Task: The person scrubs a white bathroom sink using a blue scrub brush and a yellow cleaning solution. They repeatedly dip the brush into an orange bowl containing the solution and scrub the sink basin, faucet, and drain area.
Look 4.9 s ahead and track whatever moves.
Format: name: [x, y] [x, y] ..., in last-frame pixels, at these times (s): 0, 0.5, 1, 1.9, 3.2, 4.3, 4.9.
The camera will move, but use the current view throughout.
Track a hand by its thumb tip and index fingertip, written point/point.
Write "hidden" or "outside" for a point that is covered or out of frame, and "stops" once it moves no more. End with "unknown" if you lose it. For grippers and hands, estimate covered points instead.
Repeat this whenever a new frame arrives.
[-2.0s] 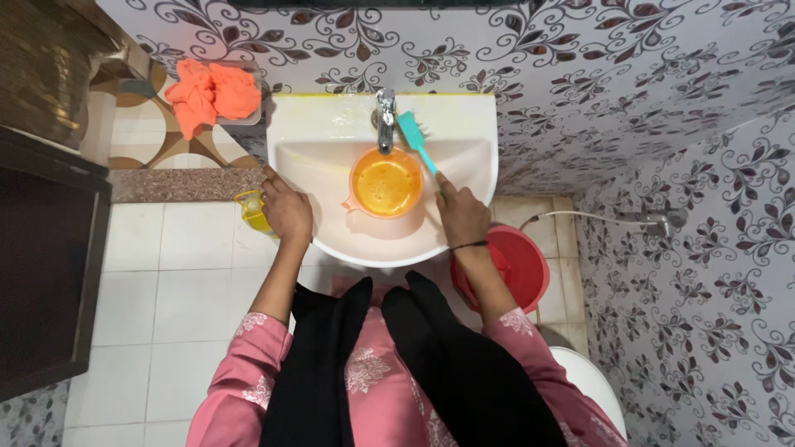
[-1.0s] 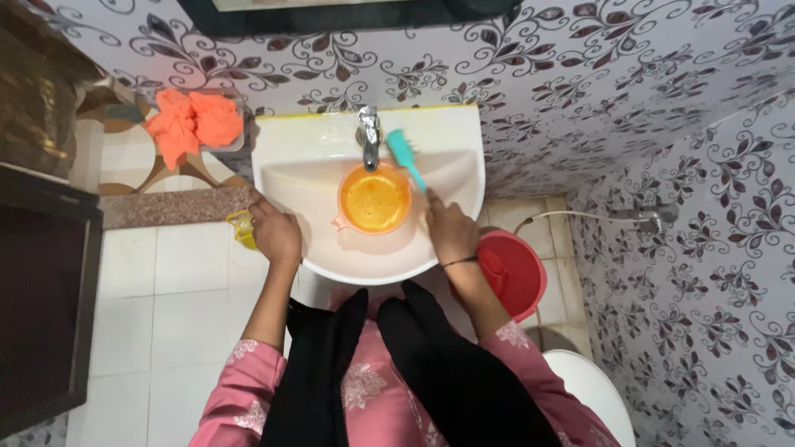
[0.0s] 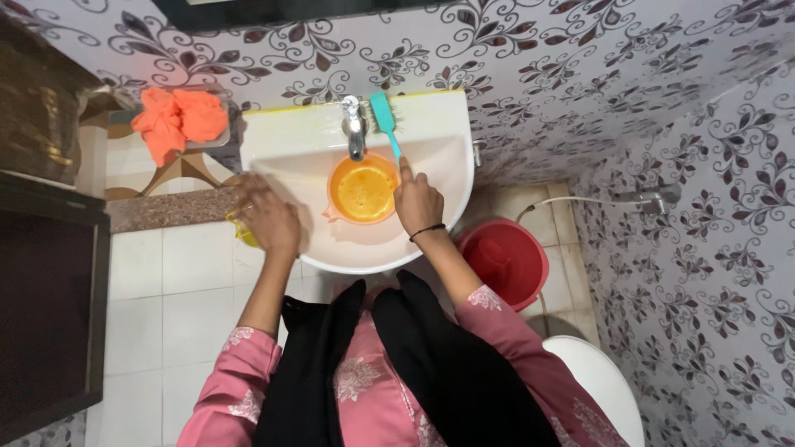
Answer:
turquoise scrub brush: [394, 143] [387, 179] [309, 199] [301, 178] [262, 206] [331, 210] [467, 198]
left hand: [291, 207]/[262, 187] [384, 209]/[377, 194] [304, 244]/[295, 210] [292, 192]/[296, 179] [269, 217]/[264, 210] [347, 242]/[343, 226] [344, 202]/[337, 203]
right hand: [402, 189]/[404, 160] [388, 248]/[388, 227] [404, 247]/[403, 231] [388, 233]/[391, 223] [390, 236]/[394, 225] [349, 248]/[343, 240] [469, 230]/[463, 218]

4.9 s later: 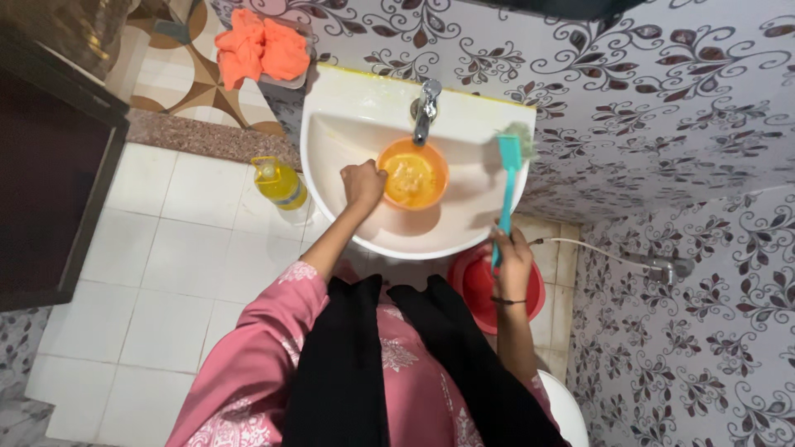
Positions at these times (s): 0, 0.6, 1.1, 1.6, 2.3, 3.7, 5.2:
turquoise scrub brush: [508, 201] [511, 203] [485, 192] [469, 179] [401, 75] [425, 196] [370, 197]
orange plastic bowl with handle: [412, 175] [357, 108] [356, 73] [349, 72] [346, 78] stops
left hand: [382, 173]/[374, 171] [314, 106]/[311, 113] [320, 66]/[310, 57] [321, 67]/[301, 39] [324, 145]/[320, 135] [309, 159]/[296, 146] [303, 158]/[291, 146]
right hand: [500, 232]/[497, 220] [505, 235]/[502, 225] [478, 235]/[490, 212] [469, 220]/[479, 192] [434, 109]/[427, 82] [459, 218]/[450, 198] [393, 211]/[386, 198]

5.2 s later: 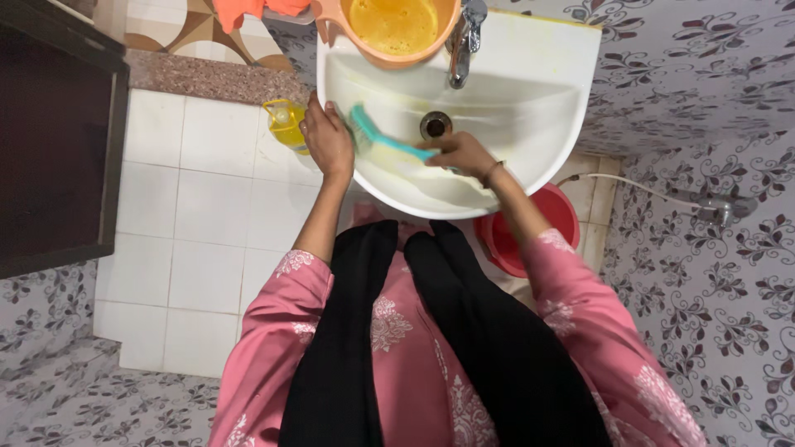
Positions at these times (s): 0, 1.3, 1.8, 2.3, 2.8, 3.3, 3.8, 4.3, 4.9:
turquoise scrub brush: [404, 148] [467, 147] [397, 123] [402, 111] [418, 99] [456, 113] [472, 110] [492, 122] [548, 116]
left hand: [329, 104]/[314, 90] [335, 107]/[314, 80] [331, 103]/[313, 77] [330, 101]/[312, 75] [330, 96]/[311, 70] [331, 97]/[311, 70] [331, 96]/[311, 70] [328, 111]/[306, 81] [329, 108]/[306, 74]
right hand: [430, 164]/[421, 148] [472, 161]/[464, 145] [416, 142]/[413, 123] [422, 132]/[410, 118] [447, 120]/[424, 101] [484, 131]/[460, 113] [504, 123]/[478, 106] [517, 133]/[496, 120] [571, 129]/[554, 111]

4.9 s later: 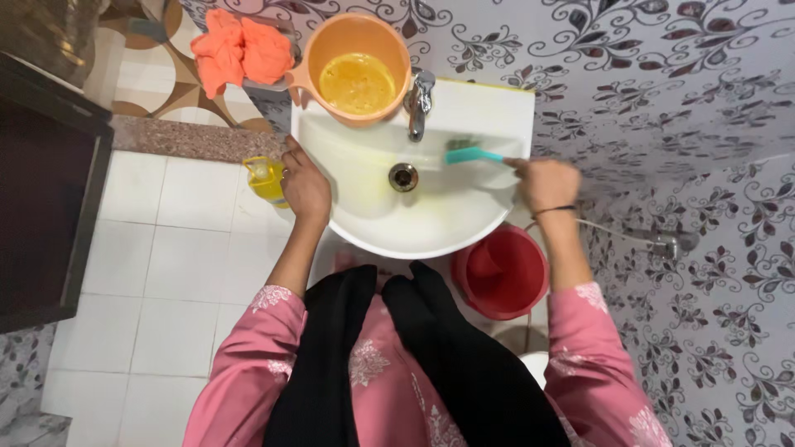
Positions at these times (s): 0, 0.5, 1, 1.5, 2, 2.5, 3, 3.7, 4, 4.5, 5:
turquoise scrub brush: [502, 159] [540, 156] [422, 163] [365, 154] [519, 161] [425, 184] [460, 218] [443, 222] [365, 188] [358, 169] [360, 173]
right hand: [523, 169]/[506, 154] [543, 164]/[545, 162] [439, 170]/[427, 164] [393, 172]/[385, 159] [515, 173]/[524, 172] [437, 186]/[430, 184] [485, 216]/[477, 207] [466, 217]/[454, 211] [393, 203]/[381, 190] [380, 188]/[369, 176] [384, 185]/[374, 173]

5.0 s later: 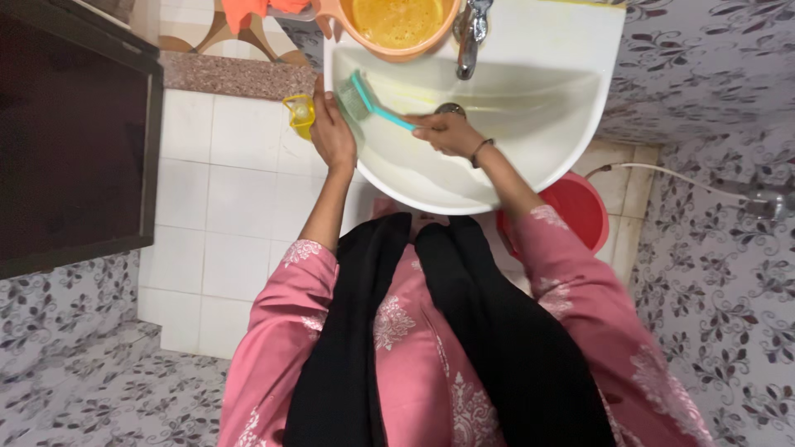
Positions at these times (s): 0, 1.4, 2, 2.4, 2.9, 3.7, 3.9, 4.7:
turquoise scrub brush: [393, 118] [454, 142] [483, 156] [470, 156] [469, 133] [421, 135] [453, 142] [413, 144]
right hand: [419, 134]/[408, 119] [479, 162]/[463, 136] [502, 171]/[482, 153] [487, 170]/[471, 152] [495, 147]/[475, 128] [457, 157]/[438, 132] [474, 156]/[450, 136] [431, 161]/[418, 139]

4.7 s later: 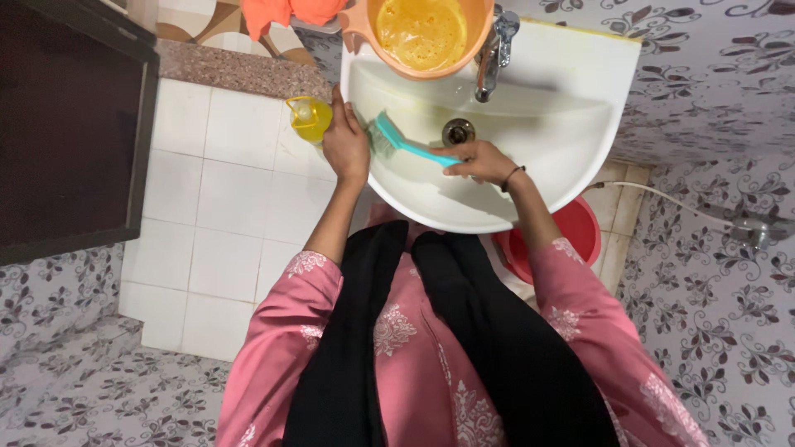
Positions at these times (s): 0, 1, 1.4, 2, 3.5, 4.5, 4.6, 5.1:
turquoise scrub brush: [422, 153] [507, 194] [490, 191] [576, 40] [541, 141] [507, 178] [457, 185] [484, 188]
right hand: [440, 171]/[427, 148] [542, 198]/[529, 185] [522, 198]/[507, 183] [631, 91]/[623, 46] [592, 158]/[572, 146] [540, 187]/[524, 170] [500, 195]/[484, 176] [525, 199]/[507, 180]

